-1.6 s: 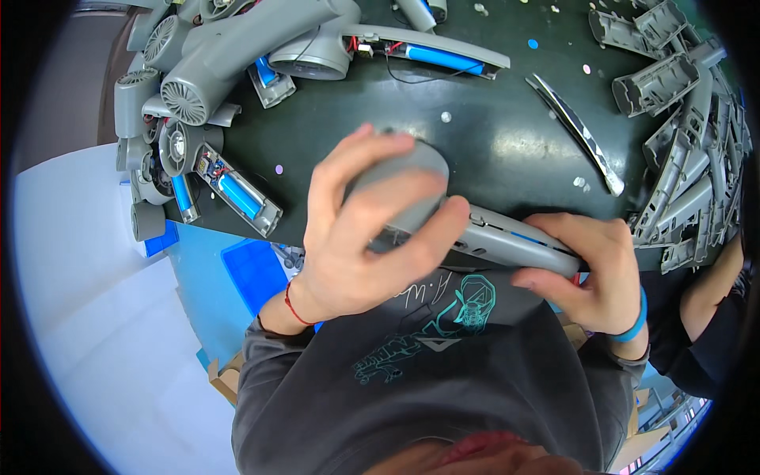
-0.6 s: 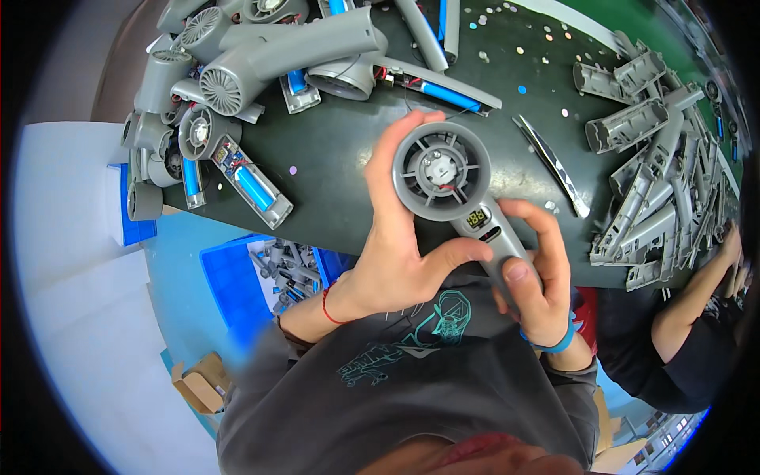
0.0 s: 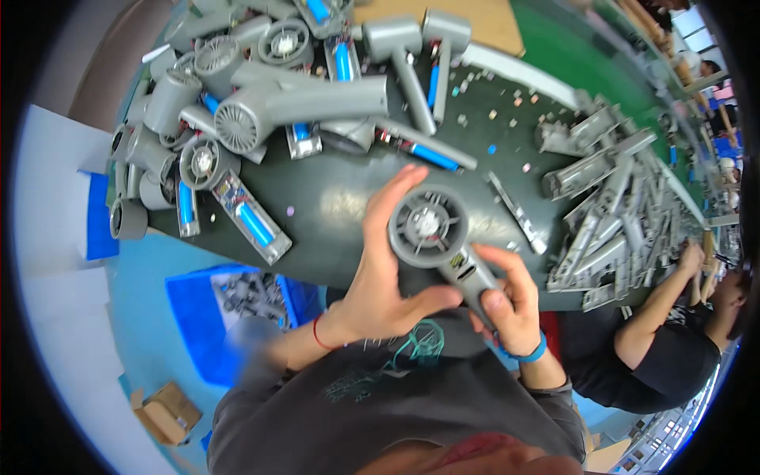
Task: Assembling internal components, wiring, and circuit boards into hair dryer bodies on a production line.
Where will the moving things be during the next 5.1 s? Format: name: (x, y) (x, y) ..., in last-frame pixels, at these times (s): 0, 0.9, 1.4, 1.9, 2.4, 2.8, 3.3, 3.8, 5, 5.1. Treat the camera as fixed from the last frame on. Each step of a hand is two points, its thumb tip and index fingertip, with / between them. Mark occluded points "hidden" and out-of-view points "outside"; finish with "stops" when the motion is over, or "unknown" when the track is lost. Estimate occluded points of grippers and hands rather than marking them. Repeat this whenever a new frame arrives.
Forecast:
gray handheld fan with closed handle: (454, 255) outside outside outside outside hidden hidden hidden hidden hidden
gray fan body with blue battery: hidden (662, 116) (662, 116) (662, 116) (634, 104) (664, 55) (415, 247) (420, 251) (458, 275) (464, 274)
left hand: (460, 298)/(391, 173) (444, 297)/(456, 273) (424, 269)/(429, 266) (412, 281)/(416, 277) (408, 249)/(414, 254) (428, 284)/(426, 258) (400, 264)/(412, 225) (418, 269)/(427, 241) (445, 258)/(443, 235) (439, 264)/(446, 235)
right hand: (484, 297)/(475, 249) outside outside outside (622, 130)/(632, 133) (656, 89)/(648, 76) (478, 289)/(490, 274) (455, 271)/(466, 250) (507, 263)/(493, 238) (509, 273)/(493, 240)

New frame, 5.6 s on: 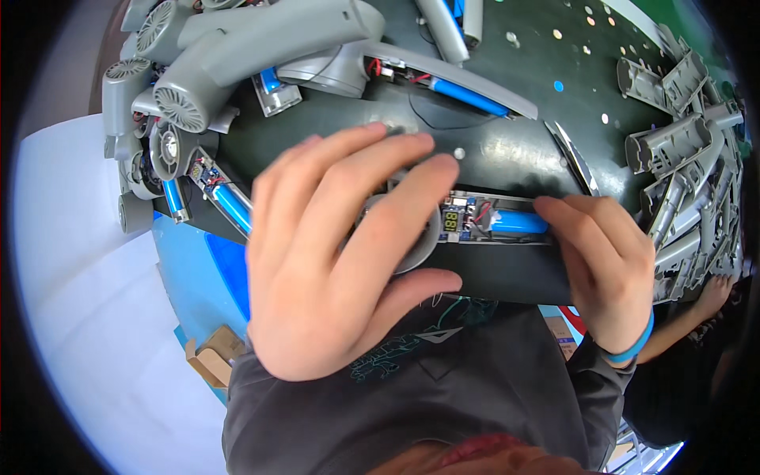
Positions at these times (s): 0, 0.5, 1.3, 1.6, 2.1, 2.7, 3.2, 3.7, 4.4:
gray fan body with blue battery: (454, 220) (455, 240) (454, 247) (450, 246) (439, 252) (425, 235) (418, 225) (428, 220) (415, 221)
metal tweezers: (574, 159) (574, 159) (574, 159) (574, 159) (574, 159) (574, 159) (574, 159) (544, 225) (446, 206)
left hand: (424, 266)/(440, 175) (424, 250)/(454, 172) (416, 254)/(452, 164) (413, 255)/(450, 167) (413, 254)/(463, 172) (415, 259)/(455, 162) (405, 264)/(437, 170) (418, 264)/(450, 167) (410, 272)/(434, 152)
right hand: (564, 240)/(549, 208) (479, 224)/(468, 193) (475, 233)/(460, 204) (476, 248)/(454, 211) (483, 266)/(467, 232) (465, 270)/(451, 224) (493, 263)/(488, 216) (555, 242)/(525, 196) (526, 229)/(487, 183)

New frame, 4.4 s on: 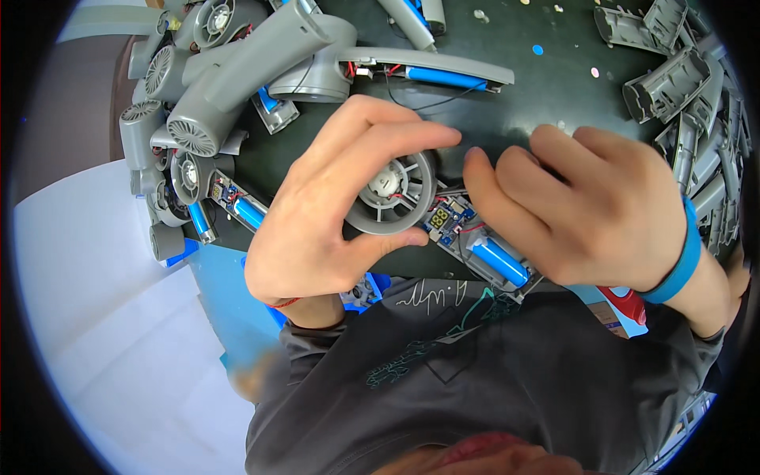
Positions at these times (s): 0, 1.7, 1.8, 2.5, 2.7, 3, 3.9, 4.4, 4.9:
gray fan body with blue battery: (442, 218) (465, 201) (464, 201) (458, 209) (460, 212) (461, 218) (450, 214) (461, 227) (463, 226)
metal tweezers: (457, 191) (583, 134) stops
gray plastic handle cover: hidden (521, 261) (518, 260) (534, 222) (534, 227) (534, 232) (533, 233) (538, 235) (532, 233)
left hand: (432, 262)/(435, 140) (427, 243)/(456, 149) (424, 241)/(456, 148) (426, 236)/(453, 145) (446, 256)/(454, 150) (460, 257)/(470, 170) (459, 255)/(466, 182) (450, 255)/(468, 187) (452, 265)/(475, 195)
right hand: (543, 204)/(493, 162) (546, 327)/(604, 306) (537, 315)/(587, 305) (555, 258)/(568, 240) (556, 265)/(567, 246) (559, 278)/(568, 259) (565, 282)/(575, 264) (565, 293)/(576, 272) (563, 292)/(568, 277)

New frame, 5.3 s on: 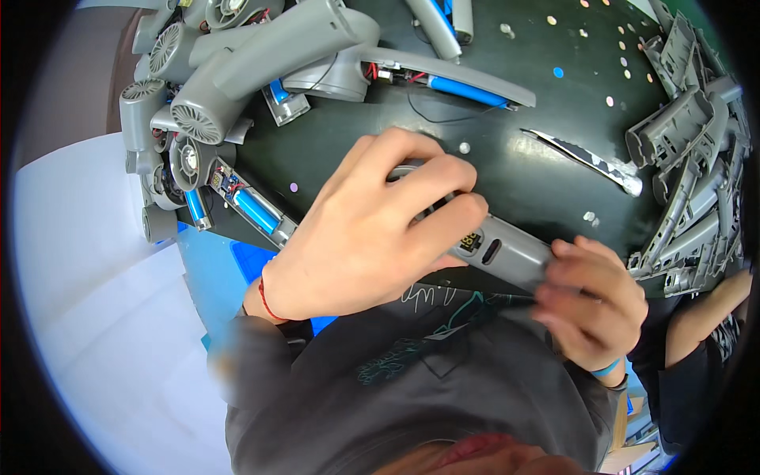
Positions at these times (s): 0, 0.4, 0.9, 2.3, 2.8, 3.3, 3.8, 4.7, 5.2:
gray fan body with blue battery: (457, 232) (463, 234) (470, 213) (482, 267) (663, 104) hidden hidden hidden hidden
gray fan body with blue battery: (461, 20) (461, 20) (461, 20) (461, 20) (461, 20) (461, 20) (633, 7) (465, 222) (466, 223)
gray plastic handle cover: (508, 253) (517, 273) (513, 261) (530, 286) hidden hidden hidden hidden hidden
left hand: (451, 265)/(471, 209) (448, 235)/(468, 245) (465, 258)/(476, 192) (495, 303)/(439, 185) (491, 293)/(383, 142) (499, 246)/(506, 210) (499, 256)/(475, 185) (461, 260)/(455, 213) (467, 249)/(454, 216)
right hand: (528, 321)/(541, 286) (521, 304)/(546, 241) (519, 281)/(558, 224) (540, 279)/(505, 244) (718, 136)/(661, 106) unknown

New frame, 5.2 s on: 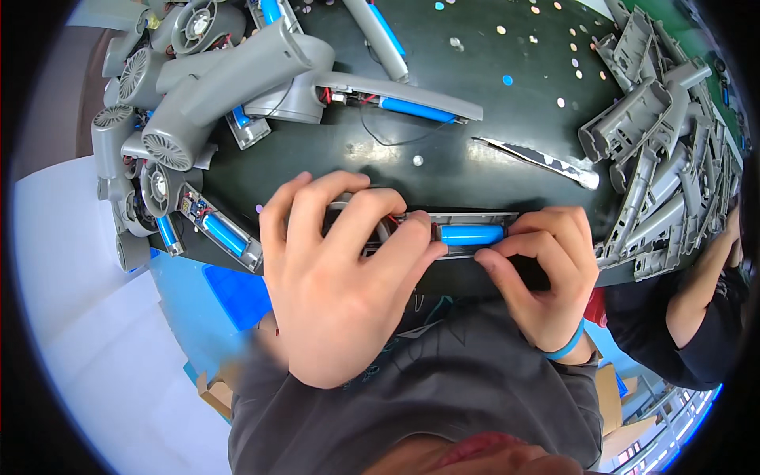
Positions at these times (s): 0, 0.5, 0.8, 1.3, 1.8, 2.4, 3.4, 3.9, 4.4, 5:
gray fan body with blue battery: (427, 232) (453, 237) (463, 243) (424, 237) (414, 246) (420, 249) (412, 249) (425, 240) (408, 238) (395, 246)
left hand: (428, 257)/(411, 226) (441, 256)/(426, 233) (443, 263)/(431, 231) (405, 269)/(403, 220) (405, 270)/(399, 214) (406, 270)/(403, 177) (399, 270)/(406, 185) (395, 272)/(406, 182) (391, 263)/(380, 181) (398, 278)/(374, 179)
right hand: (481, 260)/(505, 248) (508, 249)/(515, 224) (518, 259)/(512, 226) (525, 264)/(515, 238) (448, 251)/(421, 229) (450, 241)/(415, 217) (456, 249)/(413, 228) (662, 179)/(630, 113) unknown

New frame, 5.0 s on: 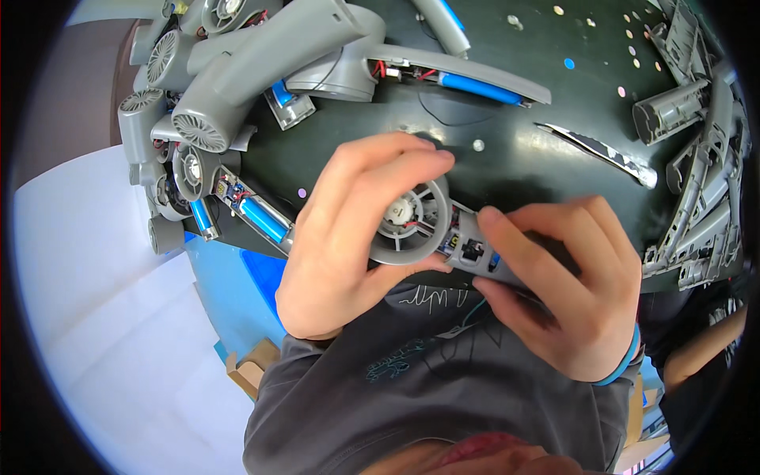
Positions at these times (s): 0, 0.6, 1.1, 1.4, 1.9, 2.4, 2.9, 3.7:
gray fan body with blue battery: (449, 235) (448, 227) (457, 230) (458, 226) (467, 208) (476, 206) (484, 239) (498, 231)
gray plastic handle cover: (499, 259) (510, 256) (522, 251) (521, 248) (525, 231) (535, 215) (568, 165) (573, 171)
left hand: (452, 270)/(435, 161) (428, 260)/(459, 193) (439, 259)/(458, 199) (452, 261)/(462, 203) (456, 249)/(465, 182) (461, 253)/(469, 171) (491, 282)/(489, 225) (479, 255)/(488, 231)
right hand: (501, 285)/(492, 218) (496, 273)/(487, 211) (504, 302)/(521, 212) (510, 287)/(523, 212) (525, 270)/(535, 193) (543, 262)/(548, 179) (576, 212)/(587, 151) (550, 267)/(562, 262)

